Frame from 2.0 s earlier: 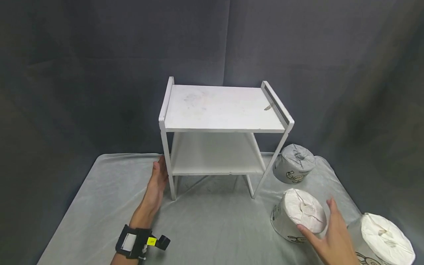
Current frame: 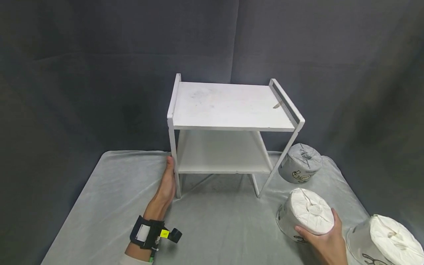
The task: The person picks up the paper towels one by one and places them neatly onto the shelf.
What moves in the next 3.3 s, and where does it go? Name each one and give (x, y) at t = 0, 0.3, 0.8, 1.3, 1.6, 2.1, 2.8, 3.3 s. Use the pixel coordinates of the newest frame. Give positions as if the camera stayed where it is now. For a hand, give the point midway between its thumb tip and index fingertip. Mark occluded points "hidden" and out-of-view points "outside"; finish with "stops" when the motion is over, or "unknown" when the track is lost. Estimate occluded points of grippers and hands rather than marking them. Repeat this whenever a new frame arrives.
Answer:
white paper-wrapped roll: (305, 214) (304, 213) (304, 213) (303, 213) (304, 213) (305, 213) (301, 207) (292, 199)
right hand: (311, 213) (302, 210) (298, 208) (300, 209) (302, 210) (306, 211) (304, 207) (298, 199)

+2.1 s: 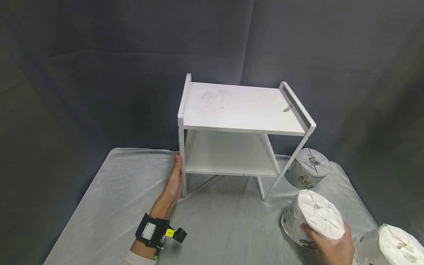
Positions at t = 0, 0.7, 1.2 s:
white paper-wrapped roll: (312, 219) (309, 212) (302, 203)
right hand: (313, 216) (311, 213) (305, 204)

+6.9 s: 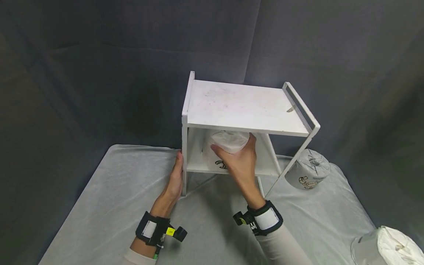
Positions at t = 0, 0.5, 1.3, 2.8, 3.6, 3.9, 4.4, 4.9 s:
white paper-wrapped roll: (225, 149) (219, 146) (211, 143) stops
right hand: (229, 136) (223, 131) (213, 125) (210, 125) (217, 132) (220, 136) (231, 147) (239, 158)

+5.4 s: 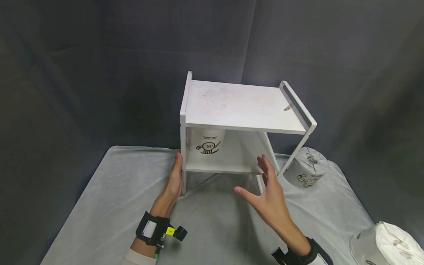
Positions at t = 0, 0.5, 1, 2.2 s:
right hand: (248, 168) (269, 183) (288, 190) (347, 210)

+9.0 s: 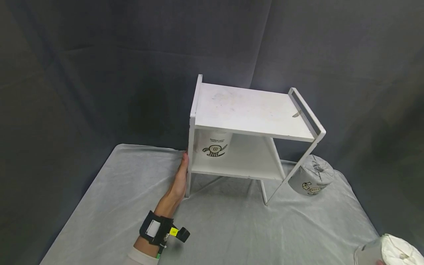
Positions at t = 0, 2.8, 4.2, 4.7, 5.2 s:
white paper-wrapped roll: hidden hidden (326, 221) (314, 212) (301, 199)

